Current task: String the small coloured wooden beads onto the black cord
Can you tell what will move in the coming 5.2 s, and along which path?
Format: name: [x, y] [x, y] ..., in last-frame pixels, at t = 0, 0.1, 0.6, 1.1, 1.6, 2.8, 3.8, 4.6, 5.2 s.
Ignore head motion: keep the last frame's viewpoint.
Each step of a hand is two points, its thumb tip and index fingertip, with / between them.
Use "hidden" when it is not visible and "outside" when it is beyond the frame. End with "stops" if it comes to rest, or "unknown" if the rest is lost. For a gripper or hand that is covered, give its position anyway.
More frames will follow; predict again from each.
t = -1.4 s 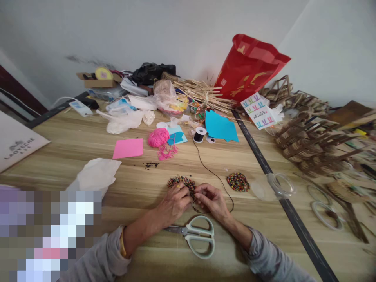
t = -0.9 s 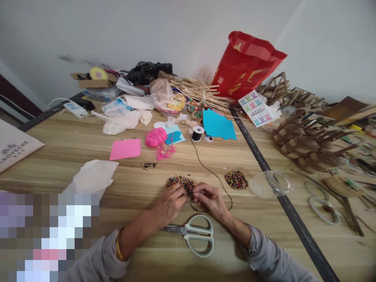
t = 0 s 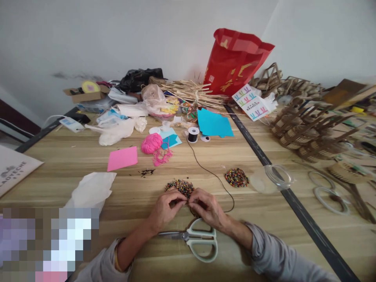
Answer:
black cord: [223, 185] [224, 185] [226, 185] [226, 185] [226, 185] [226, 185] [225, 186] [226, 186] [215, 178]
left hand: [185, 201]/[187, 203] [185, 201]/[187, 203] [186, 202]/[186, 201] [187, 203]/[187, 202] [188, 204]/[187, 203] [189, 206]/[187, 204] [188, 205]/[187, 207] [185, 197]/[185, 200] [198, 250]/[198, 239]
right hand: [191, 203]/[190, 207] [191, 204]/[191, 207] [192, 203]/[193, 206] [192, 204]/[193, 208] [191, 205]/[193, 208] [191, 206]/[191, 209] [190, 210]/[190, 205] [193, 201]/[193, 200] [199, 198]/[199, 196]

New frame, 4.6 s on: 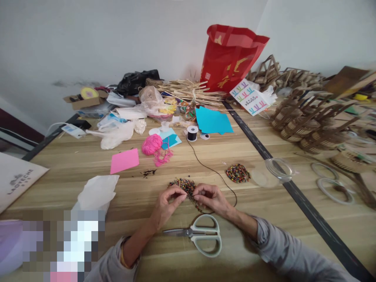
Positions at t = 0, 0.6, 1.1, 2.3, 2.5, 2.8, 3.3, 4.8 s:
white-handled scissors: [197, 233] [203, 237] [194, 250] [189, 249] stops
black cord: [226, 182] [215, 175] [210, 174] [217, 180] [217, 178] [217, 177] [217, 182] [217, 183]
left hand: [186, 195]/[186, 198] [202, 245]/[202, 235] [190, 259]/[187, 249] [186, 207]/[186, 210] [184, 204]/[182, 208] [180, 198]/[178, 204] [180, 208]/[176, 211] [176, 201]/[178, 204]
right hand: [194, 198]/[194, 198] [200, 196]/[200, 194] [200, 198]/[202, 196] [185, 212]/[189, 207] [191, 207]/[195, 201] [205, 203]/[206, 202] [208, 213]/[207, 211] [183, 202]/[183, 204]

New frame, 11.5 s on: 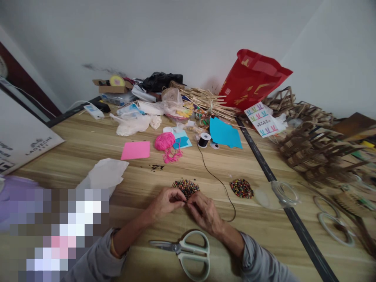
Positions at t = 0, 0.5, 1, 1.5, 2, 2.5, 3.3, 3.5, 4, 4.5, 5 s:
right hand: [190, 205]/[188, 207] [189, 206]/[187, 208] [190, 206]/[188, 208] [189, 206]/[187, 208] [189, 207]/[187, 206] [200, 205]/[198, 210] [196, 199]/[192, 201] [195, 199]/[192, 200] [196, 197]/[194, 199] [197, 195]/[196, 198] [193, 200]/[192, 204]

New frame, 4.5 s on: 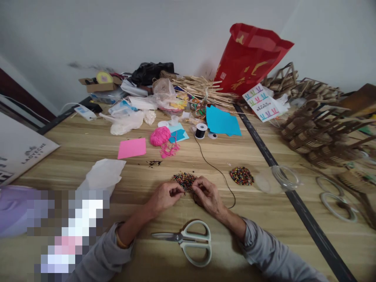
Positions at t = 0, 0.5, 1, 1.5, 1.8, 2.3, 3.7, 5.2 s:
small wooden bead: [192, 186] [187, 192] stops
right hand: [194, 187]/[193, 190] [191, 193]/[190, 196] [190, 195]/[189, 198] [190, 195]/[189, 198] [190, 196]/[189, 198] [190, 196]/[189, 198] [189, 195]/[189, 199] [188, 195]/[186, 197]

